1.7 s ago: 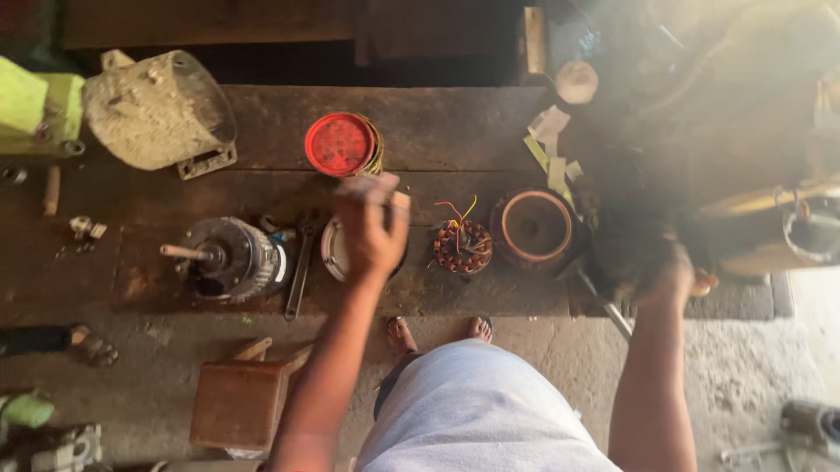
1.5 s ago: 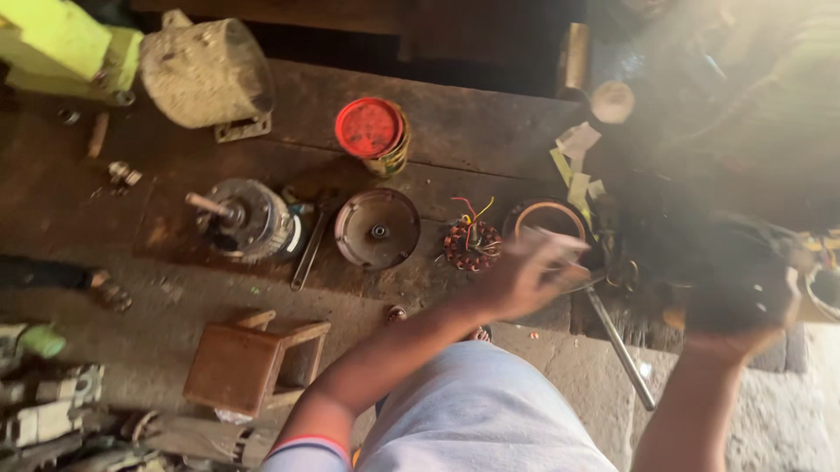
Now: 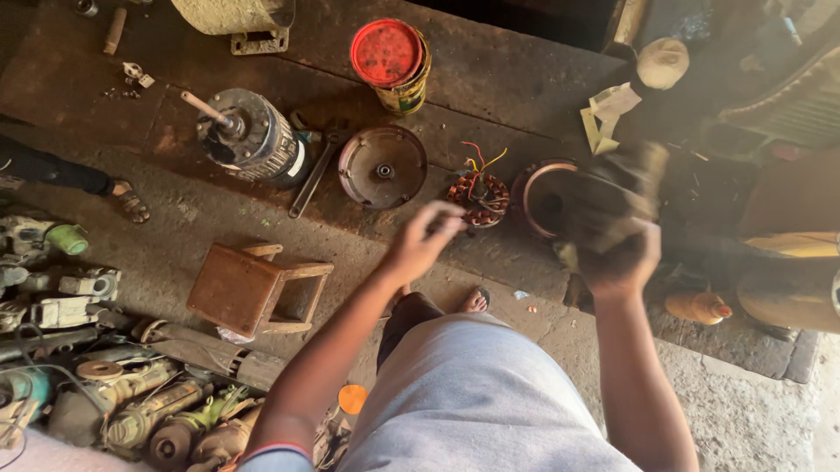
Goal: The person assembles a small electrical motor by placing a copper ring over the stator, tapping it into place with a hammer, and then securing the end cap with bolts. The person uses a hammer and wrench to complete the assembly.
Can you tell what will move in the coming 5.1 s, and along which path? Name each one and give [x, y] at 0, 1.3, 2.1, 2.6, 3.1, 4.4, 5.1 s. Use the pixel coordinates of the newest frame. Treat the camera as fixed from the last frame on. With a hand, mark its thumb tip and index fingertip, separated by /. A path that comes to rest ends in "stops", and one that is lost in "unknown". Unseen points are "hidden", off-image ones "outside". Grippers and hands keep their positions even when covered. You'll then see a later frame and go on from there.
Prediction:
dark dirty rag: [614, 210] [617, 227] [588, 266] [753, 204] hidden hidden hidden
copper-coloured rotor ring: [559, 199] [559, 199] [559, 199] [559, 199] [559, 199] [591, 220] [612, 193]
round maroon motor end cap: [554, 202] [554, 202] [554, 202] [554, 202] [554, 202] [446, 216] [564, 186]
left hand: [453, 224]/[458, 214] [549, 256]/[561, 228] [580, 235]/[614, 261] [397, 215]/[403, 216] [357, 177]/[377, 188] [394, 195]/[420, 190] [499, 179]/[502, 154]
right hand: [619, 222]/[606, 186] [628, 261]/[620, 238] [604, 285]/[614, 262] [778, 222]/[800, 214] [530, 243]/[545, 217] [599, 221]/[615, 220] [630, 228]/[571, 187]

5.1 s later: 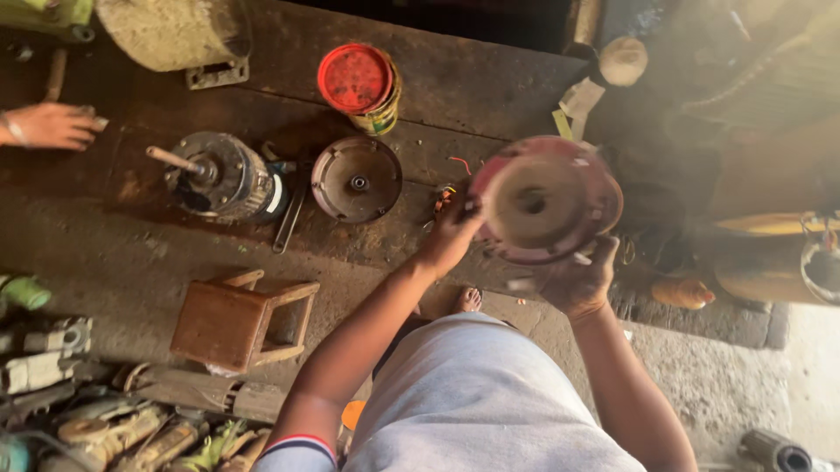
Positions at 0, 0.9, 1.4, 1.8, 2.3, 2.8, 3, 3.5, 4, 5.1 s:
round maroon motor end cap: [541, 201] [531, 236] [543, 229] [550, 184] [515, 172] [509, 173] [509, 172] [505, 176] [490, 179] [467, 197]
copper-wound stator with wires: [448, 206] [448, 206] [448, 206] [475, 214] [476, 220] [471, 222] [471, 223] [472, 222] [475, 221] [469, 189]
left hand: [483, 207]/[482, 181] [474, 194]/[482, 169] [485, 198]/[506, 183] [486, 189]/[490, 181] [501, 179]/[492, 166] [505, 184]/[493, 176] [503, 183]/[492, 173] [485, 192]/[489, 174] [487, 187]/[480, 177] [446, 219]/[433, 200]
right hand: [609, 242]/[550, 206] [569, 262]/[554, 254] [575, 265]/[566, 244] [574, 223]/[569, 200] [535, 209]/[526, 186] [530, 212]/[520, 189] [529, 212]/[518, 190] [524, 212]/[518, 181] [512, 214]/[520, 181] [502, 224]/[497, 182]

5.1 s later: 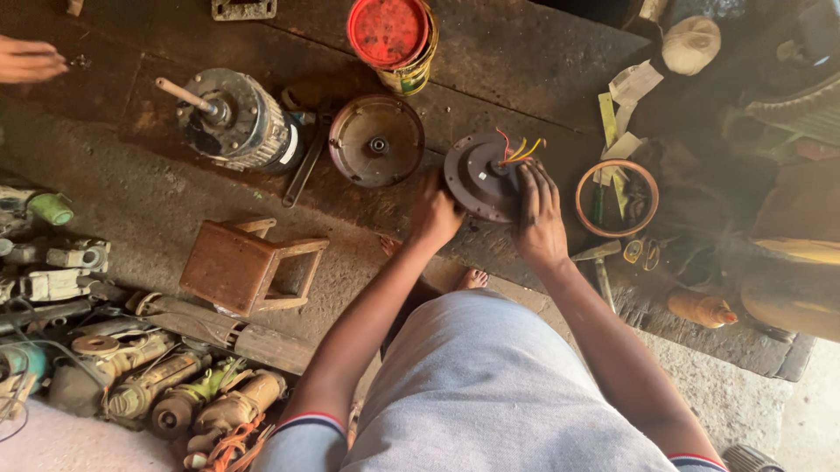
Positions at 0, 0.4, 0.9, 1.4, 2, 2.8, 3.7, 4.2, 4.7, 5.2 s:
round maroon motor end cap: [490, 177] [483, 177] [476, 174] [482, 196] [484, 220] [477, 228] [478, 228] [468, 225] stops
copper-wound stator with wires: [493, 170] [483, 171] [483, 171] [480, 187] [484, 221] [478, 229] [479, 229] [471, 223] stops
metal-handled hammer: [604, 278] [604, 278] [604, 278] [604, 278] [604, 278] [604, 278] [604, 295] [487, 278] [469, 282] [494, 264]
left hand: [465, 199]/[454, 177] [434, 180]/[428, 169] [434, 179]/[422, 155] [482, 194]/[481, 174] [483, 230]/[487, 211] [459, 202]/[446, 183] [456, 218]/[440, 201] [453, 215]/[451, 208] [447, 221]/[448, 211] [449, 220]/[445, 211]
right hand: [523, 212]/[526, 167] [520, 210]/[519, 163] [494, 212]/[496, 163] [488, 250]/[504, 186] [470, 266]/[486, 202] [478, 272]/[483, 207] [599, 301]/[610, 283] [492, 294]/[488, 264] [471, 288]/[467, 261] [496, 272]/[502, 241]

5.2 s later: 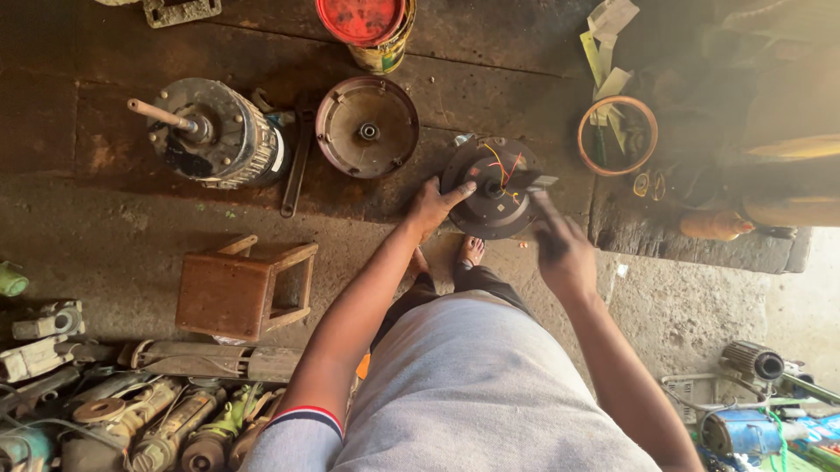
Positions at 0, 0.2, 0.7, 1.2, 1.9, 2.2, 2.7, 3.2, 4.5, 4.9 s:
metal-handled hammer: [549, 216] [551, 215] [551, 224] [515, 239] [542, 239] [542, 223] [545, 223] [551, 221] [532, 227] [549, 234]
left hand: [472, 187]/[458, 180] [471, 187]/[459, 180] [469, 187]/[465, 178] [471, 185]/[458, 182] [470, 185]/[458, 178] [472, 186]/[460, 177] [471, 186]/[462, 177] [475, 198]/[448, 191] [473, 188]/[457, 177] [470, 189]/[436, 179]
right hand: [541, 226]/[541, 194] [539, 226]/[540, 192] [538, 229]/[544, 197] [517, 251]/[504, 224] [533, 250]/[532, 217] [536, 228]/[538, 193] [538, 235]/[539, 202] [544, 230]/[549, 199] [529, 231]/[534, 202] [541, 241]/[548, 210]

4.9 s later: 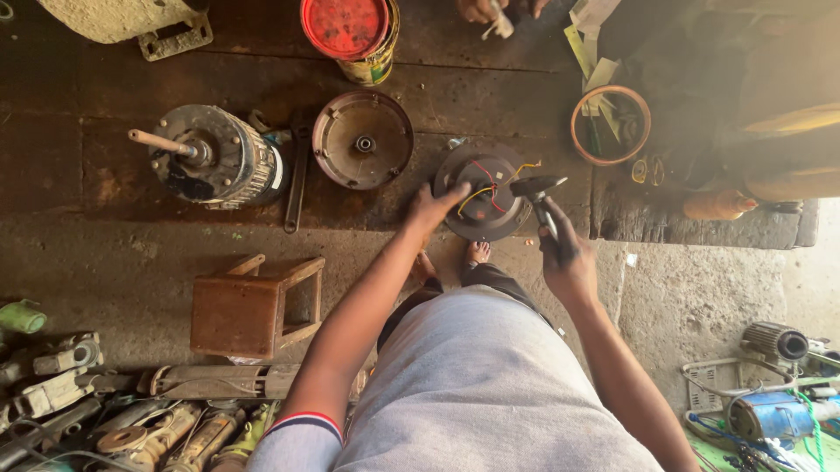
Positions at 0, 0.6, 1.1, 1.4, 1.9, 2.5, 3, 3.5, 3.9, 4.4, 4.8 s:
round maroon motor end cap: [483, 191] [481, 191] [482, 192] [483, 193] [481, 188] [495, 186] [502, 172] [543, 150] [580, 180] [587, 191] [574, 191]
copper-wound stator with wires: [486, 190] [484, 189] [482, 193] [484, 195] [483, 185] [499, 186] [508, 156] [543, 153] [581, 182] [588, 193] [575, 194]
metal-handled hammer: [549, 223] [541, 227] [541, 233] [539, 235] [581, 214] outside stops
left hand: [468, 186]/[434, 180] [467, 181]/[454, 175] [466, 187]/[438, 184] [466, 182]/[459, 173] [464, 179]/[455, 173] [459, 165]/[450, 138] [457, 162]/[456, 138] [474, 163]/[469, 146] [509, 191]/[518, 157] [510, 198]/[522, 170] [497, 193]/[515, 165]
right hand: [543, 232]/[547, 200] [535, 233]/[538, 206] [536, 237]/[539, 208] [532, 241]/[537, 213] [568, 221]/[570, 191] [501, 240]/[512, 183] [535, 188]/[531, 154] [611, 114]/[587, 133] [585, 215]/[579, 154] [573, 218]/[563, 157] [561, 212]/[553, 152]

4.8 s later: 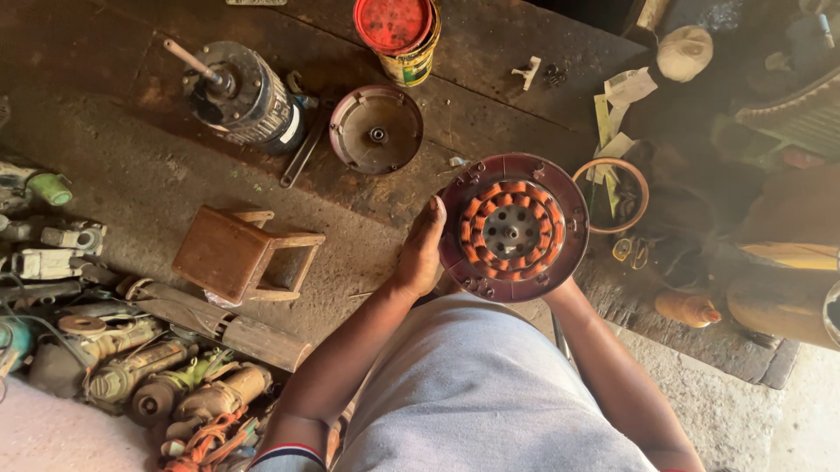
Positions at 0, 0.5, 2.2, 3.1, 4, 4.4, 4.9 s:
copper-coloured rotor ring: [610, 195] [610, 195] [610, 195] [618, 202] [548, 227] [572, 239] [576, 249]
round maroon motor end cap: [512, 228] [476, 189] [475, 159] [463, 167] [485, 165] [475, 147] [437, 161]
copper-wound stator with wires: [512, 231] [480, 190] [481, 163] [465, 172] [490, 168] [483, 148] [442, 163]
left hand: [435, 201]/[466, 185] [423, 168]/[434, 160] [446, 158]/[434, 131] [428, 183]/[409, 145] [506, 233]/[519, 203] [453, 163]/[433, 147] [405, 154]/[397, 144]
right hand: [495, 243]/[512, 189] [491, 242]/[519, 205] outside [653, 204]/[673, 185] [607, 239]/[623, 224] [609, 249]/[622, 229] [608, 252]/[622, 236]

